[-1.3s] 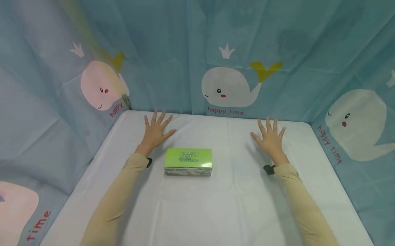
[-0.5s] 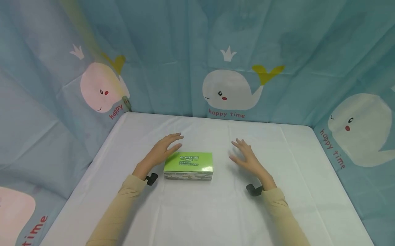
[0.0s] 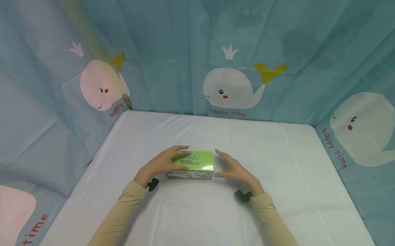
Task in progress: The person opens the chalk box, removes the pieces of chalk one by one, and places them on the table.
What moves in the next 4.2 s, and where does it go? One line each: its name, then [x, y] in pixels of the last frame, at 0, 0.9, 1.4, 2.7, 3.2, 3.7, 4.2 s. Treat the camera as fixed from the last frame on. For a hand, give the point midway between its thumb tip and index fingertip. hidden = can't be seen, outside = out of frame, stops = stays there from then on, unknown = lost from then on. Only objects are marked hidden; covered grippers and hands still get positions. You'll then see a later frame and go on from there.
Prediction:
left hand: [185, 162] [186, 162] [186, 161] [181, 147] [177, 137] [175, 132] [176, 131]

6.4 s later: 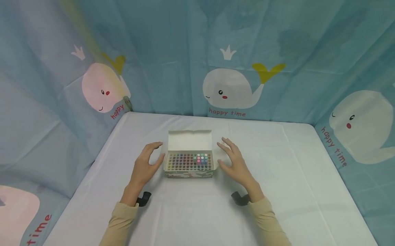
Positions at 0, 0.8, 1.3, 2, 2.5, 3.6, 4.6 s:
left hand: [157, 150] [152, 162] [160, 167] [161, 164] [161, 161] [187, 156] [186, 156]
right hand: [215, 153] [215, 165] [212, 170] [212, 167] [212, 166] [190, 156] [193, 148]

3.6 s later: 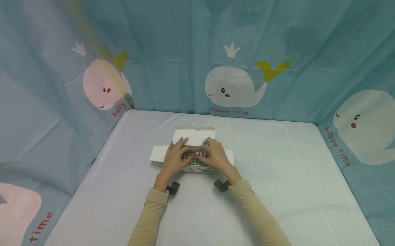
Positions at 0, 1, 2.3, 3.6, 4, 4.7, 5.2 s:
teal chalk stick: [198, 152] [199, 150] [239, 154] [239, 170] stops
right hand: [193, 155] [195, 147] [238, 145] [235, 161] [236, 160] [231, 152] [210, 151]

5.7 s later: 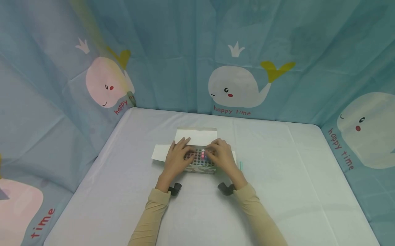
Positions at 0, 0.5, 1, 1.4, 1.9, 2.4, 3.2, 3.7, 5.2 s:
white chalk stick: [203, 151] [203, 151] [203, 151] [202, 149] [203, 147] [210, 146] [231, 153] [244, 163] [245, 171]
right hand: [202, 151] [200, 151] [199, 150] [199, 149] [201, 142] [208, 141] [230, 147] [242, 154] [240, 155]

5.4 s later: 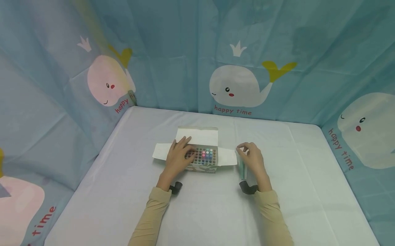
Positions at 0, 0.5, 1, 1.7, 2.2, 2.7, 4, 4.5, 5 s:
light pink chalk stick: [204, 152] [204, 152] [204, 152] [204, 153] [204, 152] [207, 148] [233, 153] [243, 160] [251, 168]
right hand: [235, 149] [210, 149] [201, 153] [200, 154] [200, 153] [204, 145] [231, 144] [242, 150] [249, 158]

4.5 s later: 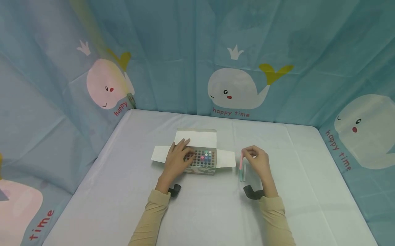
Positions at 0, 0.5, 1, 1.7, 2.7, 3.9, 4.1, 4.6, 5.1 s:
light pink chalk stick: [241, 161] [249, 169] [249, 172] stops
right hand: [241, 152] [247, 160] [247, 165] [247, 166] [242, 153] [199, 155] [197, 157] [197, 159] [198, 156]

